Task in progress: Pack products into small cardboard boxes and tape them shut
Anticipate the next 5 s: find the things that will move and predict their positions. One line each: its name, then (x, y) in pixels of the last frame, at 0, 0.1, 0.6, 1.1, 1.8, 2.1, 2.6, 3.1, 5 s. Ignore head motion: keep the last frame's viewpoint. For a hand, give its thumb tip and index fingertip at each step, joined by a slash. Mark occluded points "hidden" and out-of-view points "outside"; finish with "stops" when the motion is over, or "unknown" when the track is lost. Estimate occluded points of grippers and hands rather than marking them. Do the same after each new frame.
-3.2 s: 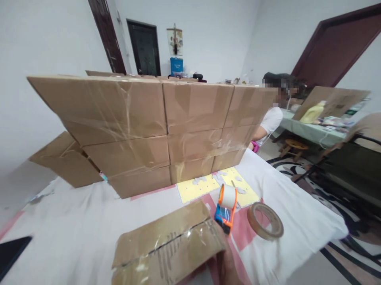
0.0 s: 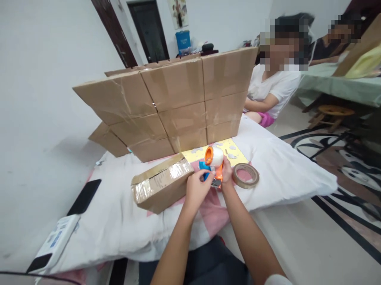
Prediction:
strip of clear tape: hidden hidden (210, 180) (207, 191) (205, 189) (205, 190) (206, 191) stops
left hand: (214, 173)/(214, 175) (212, 172)/(214, 176) (210, 180)/(212, 186) (208, 187)/(208, 186) (205, 188)/(195, 178) (205, 190)/(197, 180) (206, 187)/(205, 188) stops
right hand: (224, 154)/(214, 159) (223, 155)/(217, 161) (222, 155)/(217, 163) (218, 155)/(214, 162) (212, 160)/(211, 159) (211, 161)/(210, 163) (212, 161)/(211, 162) (210, 161)/(209, 161) (208, 160)/(209, 161)

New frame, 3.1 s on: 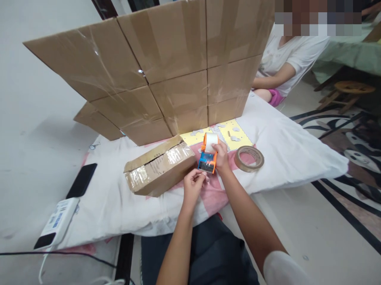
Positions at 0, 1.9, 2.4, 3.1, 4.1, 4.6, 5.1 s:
orange and blue tape dispenser: (208, 152) (207, 152) (211, 143) (212, 145) (212, 144) (213, 145) (215, 143)
strip of clear tape: (206, 177) (204, 177) (208, 178) (201, 180) (204, 176) (204, 173) (194, 172)
left hand: (206, 172)/(206, 176) (206, 173)/(204, 175) (205, 171)/(207, 172) (200, 172)/(199, 168) (200, 171)/(202, 171) (197, 169)/(200, 167) (192, 176)/(191, 170)
right hand: (212, 144)/(211, 144) (209, 143)/(210, 144) (214, 138)/(213, 139) (216, 142)/(219, 145) (214, 141)/(220, 142) (214, 144)/(216, 149) (197, 173)/(194, 176)

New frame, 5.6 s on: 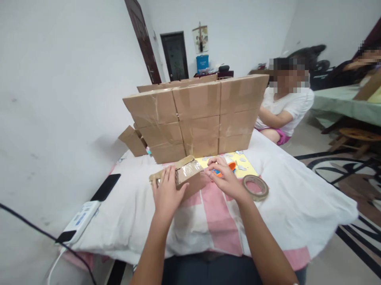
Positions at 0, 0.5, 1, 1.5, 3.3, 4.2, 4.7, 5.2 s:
small cardboard box with old tape: (180, 179) (179, 182) (179, 182) (182, 183) (267, 136) (261, 139) stops
small cardboard box with notched flaps: (133, 142) (133, 142) (133, 142) (133, 142) (133, 142) (133, 137) (132, 137) (123, 140)
pink and white wet wipes pack: (149, 151) (149, 151) (149, 151) (149, 151) (149, 151) (155, 145) (154, 143) (149, 147)
strip of clear tape: (205, 172) (174, 169) (174, 172) (182, 173) hidden hidden hidden hidden
left hand: (184, 183)/(177, 168) (178, 187)/(172, 173) (178, 189)/(176, 180) (178, 196)/(181, 184) (179, 206)/(183, 201) (139, 148)/(127, 148) (144, 150)/(127, 147) (139, 152)/(123, 149)
right hand: (206, 172)/(206, 177) (173, 173)/(174, 175) (176, 170)/(182, 167) (199, 184)/(199, 164) (254, 144)/(279, 137) (141, 148)/(147, 145) (143, 144)/(148, 135) (139, 150)/(143, 141)

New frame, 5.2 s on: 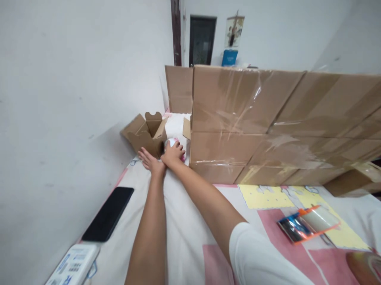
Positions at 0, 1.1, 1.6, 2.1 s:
small cardboard box with notched flaps: (146, 135) hidden hidden (156, 160)
pink and white wet wipes pack: (176, 149) (171, 197) (187, 224) (188, 221)
right hand: (164, 152)/(170, 139) (165, 219)/(164, 193) (190, 233)/(194, 202) (208, 175)/(209, 177)

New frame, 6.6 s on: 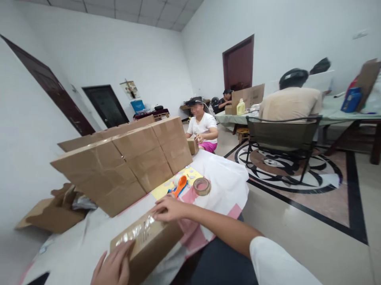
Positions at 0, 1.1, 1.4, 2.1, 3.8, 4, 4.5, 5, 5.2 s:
orange and blue tape dispenser: (177, 187) (179, 182) (182, 194) (184, 188) (178, 189) stops
small cardboard box with notched flaps: (147, 244) (148, 224) (142, 233) stops
strip of clear tape: hidden hidden hidden (193, 227) outside (171, 284) (160, 227) (143, 216) (142, 221)
left hand: (128, 254)/(132, 241) (152, 227)/(147, 223) (187, 204)/(189, 209) (195, 227)/(199, 243) outside (169, 274)/(172, 277) (145, 252)/(128, 246) (153, 244)/(145, 224) (153, 243)/(146, 225)
right hand: (155, 220)/(152, 217) (178, 174)/(179, 178) (184, 182)/(185, 191) (189, 171)/(188, 182) (179, 187)/(181, 186) (178, 224)/(177, 220) (161, 218)/(164, 222) (139, 210)/(143, 210) (145, 212)/(146, 213)

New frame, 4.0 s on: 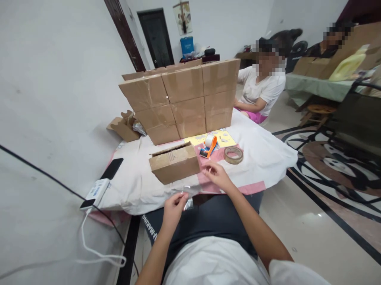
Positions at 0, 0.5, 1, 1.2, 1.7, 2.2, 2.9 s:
small cardboard box with notched flaps: (174, 162) (174, 162) (176, 163) (176, 164) (176, 165) (176, 164) (178, 173)
strip of clear tape: (188, 202) (192, 165) (176, 153) (175, 156) (176, 155) (178, 154) (180, 168)
left hand: (187, 196)/(189, 199) (175, 175)/(165, 166) (180, 174)/(177, 159) (181, 173)/(178, 160) (178, 170)/(179, 162) (178, 168)/(181, 159) (178, 184)/(184, 177)
right hand: (203, 171)/(202, 168) (195, 159)/(196, 163) (174, 147)/(177, 149) (178, 151)/(179, 152) (183, 149)/(189, 140) (290, 130)/(313, 123) (198, 203)/(197, 162)

